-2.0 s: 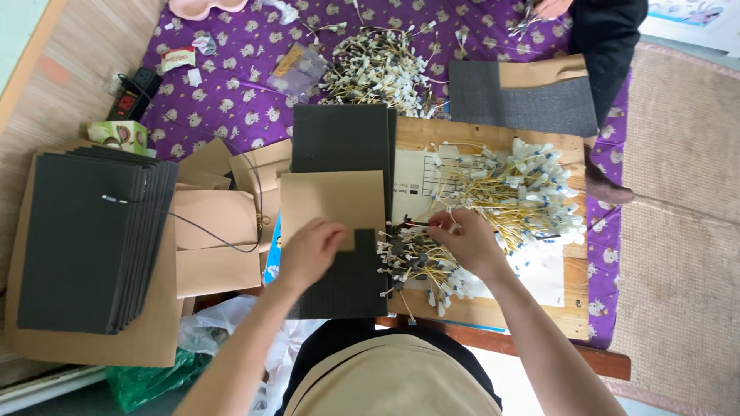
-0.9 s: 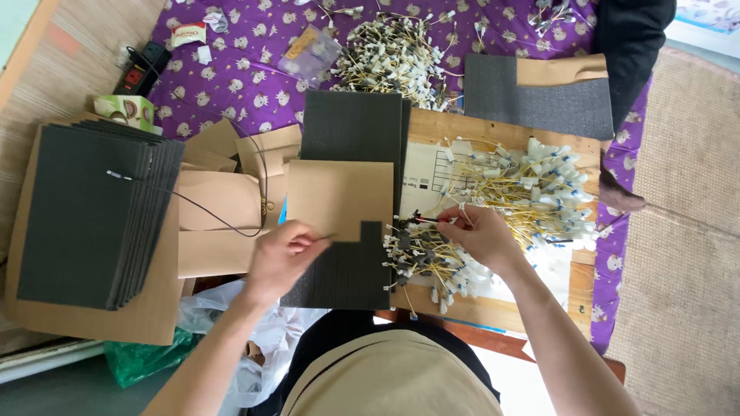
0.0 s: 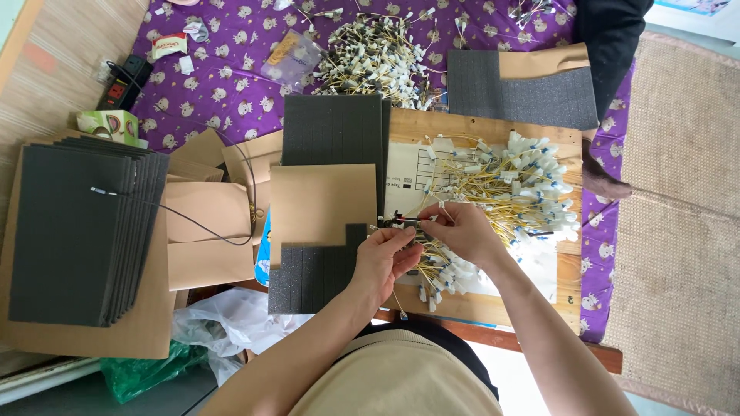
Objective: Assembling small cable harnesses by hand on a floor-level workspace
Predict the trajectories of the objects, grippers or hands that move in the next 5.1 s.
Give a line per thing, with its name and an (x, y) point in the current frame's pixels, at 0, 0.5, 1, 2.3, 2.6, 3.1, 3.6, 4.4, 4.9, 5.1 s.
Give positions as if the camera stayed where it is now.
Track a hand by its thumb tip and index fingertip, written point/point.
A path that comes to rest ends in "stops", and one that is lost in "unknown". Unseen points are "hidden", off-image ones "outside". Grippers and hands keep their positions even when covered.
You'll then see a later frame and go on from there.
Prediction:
small dark gray foam strip: hidden hidden hidden hidden (350, 229) (350, 229) (364, 229) (388, 228) (408, 228) (409, 229)
yellow cable with white connectors: (444, 211) (444, 212) (453, 207) (450, 233) hidden hidden hidden hidden hidden hidden
left hand: (413, 228)/(405, 234) (417, 223)/(407, 232) (404, 228)/(407, 249) (419, 252)/(404, 202) (409, 236)/(411, 227) (370, 244)/(369, 238) (352, 247)/(354, 222) (390, 238)/(377, 231) (409, 232)/(402, 232) (412, 233)/(405, 233)
right hand: (426, 228)/(420, 221) (426, 228)/(420, 221) (429, 216)/(428, 212) (423, 242)/(421, 239) (460, 212)/(452, 194) (416, 212)/(418, 204) (420, 219)/(417, 203) (420, 221)/(411, 216) (421, 225)/(411, 224) (422, 225)/(411, 224)

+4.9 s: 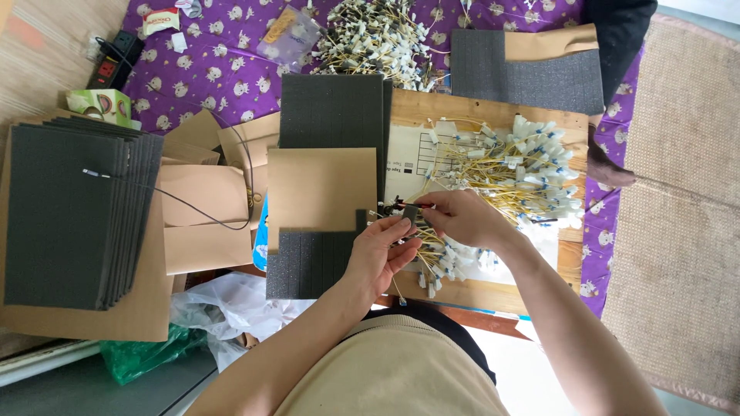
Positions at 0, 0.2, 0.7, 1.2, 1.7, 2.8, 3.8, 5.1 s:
small dark gray foam strip: (409, 216) (410, 217) (411, 217) (411, 215) (416, 206) (428, 226) hidden hidden
small dark gray foam strip: (361, 220) (361, 220) (361, 220) (361, 220) (361, 220) (361, 220) (361, 220) (403, 217)
yellow cable with white connectors: (416, 208) (418, 209) (418, 209) (421, 212) (436, 219) (445, 229) hidden hidden
left hand: (411, 220)/(403, 220) (413, 220)/(406, 220) (411, 218)/(404, 221) (404, 207)/(392, 221) (388, 179)/(422, 202) (424, 244)/(417, 178) (341, 227)/(345, 211) (405, 224)/(397, 228)
right hand: (423, 213)/(413, 211) (424, 213)/(413, 212) (425, 212)/(413, 210) (427, 209)/(425, 207) (436, 218)/(430, 217) (445, 233)/(442, 234) (475, 162)/(475, 164) (424, 208)/(416, 200)

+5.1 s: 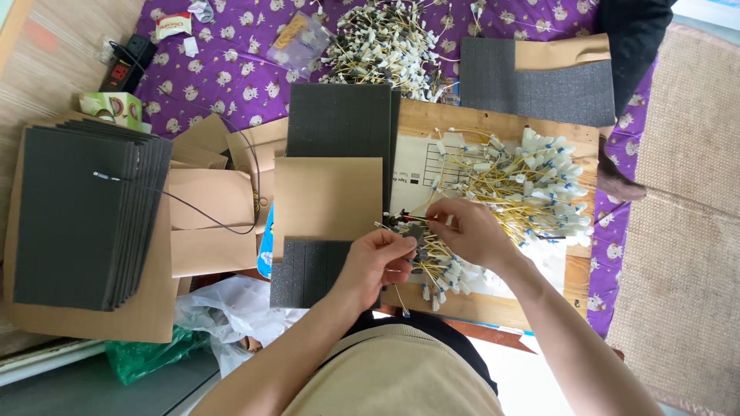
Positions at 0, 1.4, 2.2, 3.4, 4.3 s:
small dark gray foam strip: (413, 235) (433, 238) (434, 234) hidden hidden
small dark gray foam strip: hidden hidden (297, 254) hidden (282, 265)
yellow cable with white connectors: (423, 221) (458, 235) (450, 240) hidden hidden
left hand: (415, 241)/(406, 245) (425, 227)/(440, 226) (423, 235)/(421, 193) (325, 222)/(328, 214) (294, 274)/(271, 257)
right hand: (434, 225)/(426, 217) (448, 234)/(443, 230) (449, 243)/(444, 245) (524, 187)/(513, 187) (511, 162)/(506, 170)

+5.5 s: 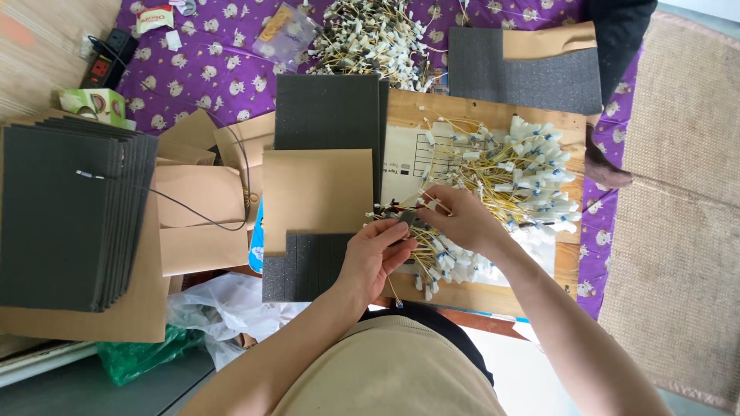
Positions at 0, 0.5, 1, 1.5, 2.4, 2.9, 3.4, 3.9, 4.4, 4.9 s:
small dark gray foam strip: (407, 218) (408, 216) (407, 217) (414, 205) (409, 216) hidden hidden hidden hidden hidden
small dark gray foam strip: hidden hidden hidden hidden hidden hidden hidden (275, 268) (295, 238) (409, 217)
left hand: (406, 225)/(399, 223) (409, 217)/(402, 221) (409, 215)/(395, 225) (381, 184)/(415, 198) (413, 239)/(399, 175) (409, 229)/(415, 217) (317, 225)/(324, 210) (284, 281)/(265, 272) (295, 247)/(286, 245) (406, 222)/(399, 219)
right hand: (420, 210)/(418, 208) (422, 213)/(416, 208) (421, 209)/(421, 208) (426, 208)/(426, 203) (425, 216)/(420, 218) (486, 170)/(469, 163) (408, 207)/(416, 215) (404, 210)/(403, 208) (413, 210)/(415, 204) (418, 210)/(414, 205)

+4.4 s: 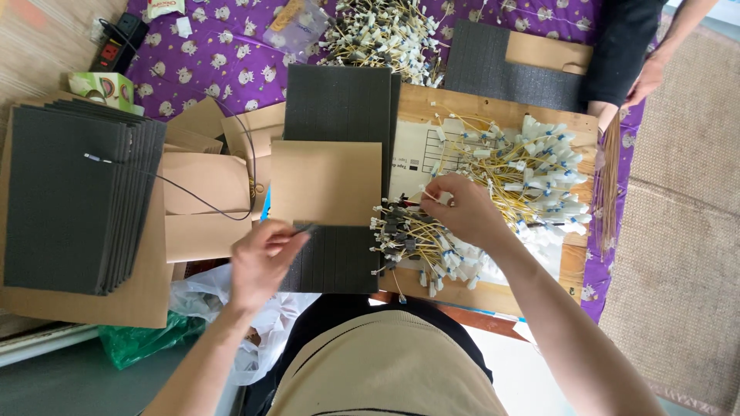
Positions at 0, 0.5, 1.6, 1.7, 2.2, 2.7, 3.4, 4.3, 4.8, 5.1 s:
small dark gray foam strip: (304, 230) (420, 214) (422, 202) (424, 203) (422, 208) (424, 215) (423, 218) hidden hidden hidden
yellow cable with white connectors: (435, 198) (438, 198) (450, 195) (456, 198) (456, 203) (455, 205) (455, 209) hidden hidden hidden
left hand: (304, 239)/(295, 237) (416, 219)/(409, 216) (400, 189)/(431, 211) (395, 178)/(428, 201) (432, 219)/(422, 192) (421, 223)/(414, 179) (418, 211)/(414, 181) (420, 223)/(421, 209) (389, 193)/(391, 195) (290, 249)/(295, 234)
right hand: (424, 206)/(426, 200) (429, 207)/(425, 201) (437, 208)/(437, 206) (437, 214)/(438, 212) (441, 214)/(440, 212) (439, 218)/(436, 218) (436, 221)/(440, 223) (460, 204)/(448, 189) (414, 204)/(411, 200) (426, 206)/(420, 197)

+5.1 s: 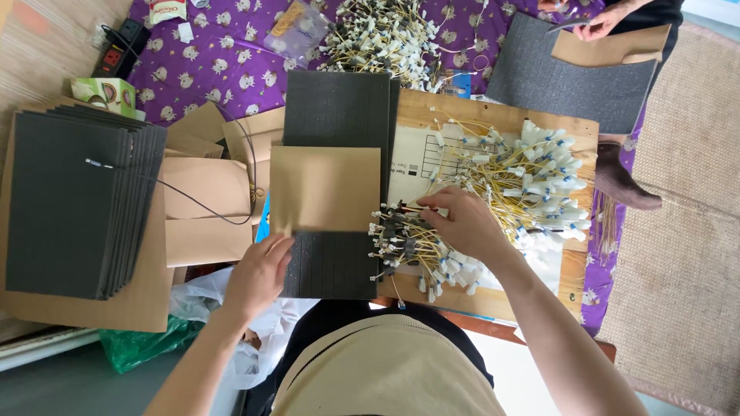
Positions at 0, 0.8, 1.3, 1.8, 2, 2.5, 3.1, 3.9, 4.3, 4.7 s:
small dark gray foam strip: (279, 267) (265, 287) (322, 236) (419, 219) (416, 217) (422, 217) (423, 211) (424, 208) (430, 211) (433, 210)
yellow cable with white connectors: (421, 208) (419, 209) (419, 209) (422, 208) (422, 208) (418, 209) (429, 211) (435, 214) (436, 218) (432, 222)
left hand: (287, 255)/(292, 240) (282, 294)/(260, 284) (322, 247)/(314, 239) (416, 228)/(408, 226) (413, 227)/(406, 225) (416, 211)/(407, 220) (416, 227)/(422, 242) (423, 222)/(414, 185) (415, 224)/(411, 166) (423, 226)/(417, 186)
right hand: (423, 212)/(417, 203) (426, 212)/(421, 204) (429, 214)/(420, 204) (429, 213)/(420, 202) (429, 213)/(419, 202) (427, 213)/(420, 204) (431, 207)/(429, 203) (436, 219)/(438, 217) (437, 221)/(437, 221) (441, 217)/(429, 215)

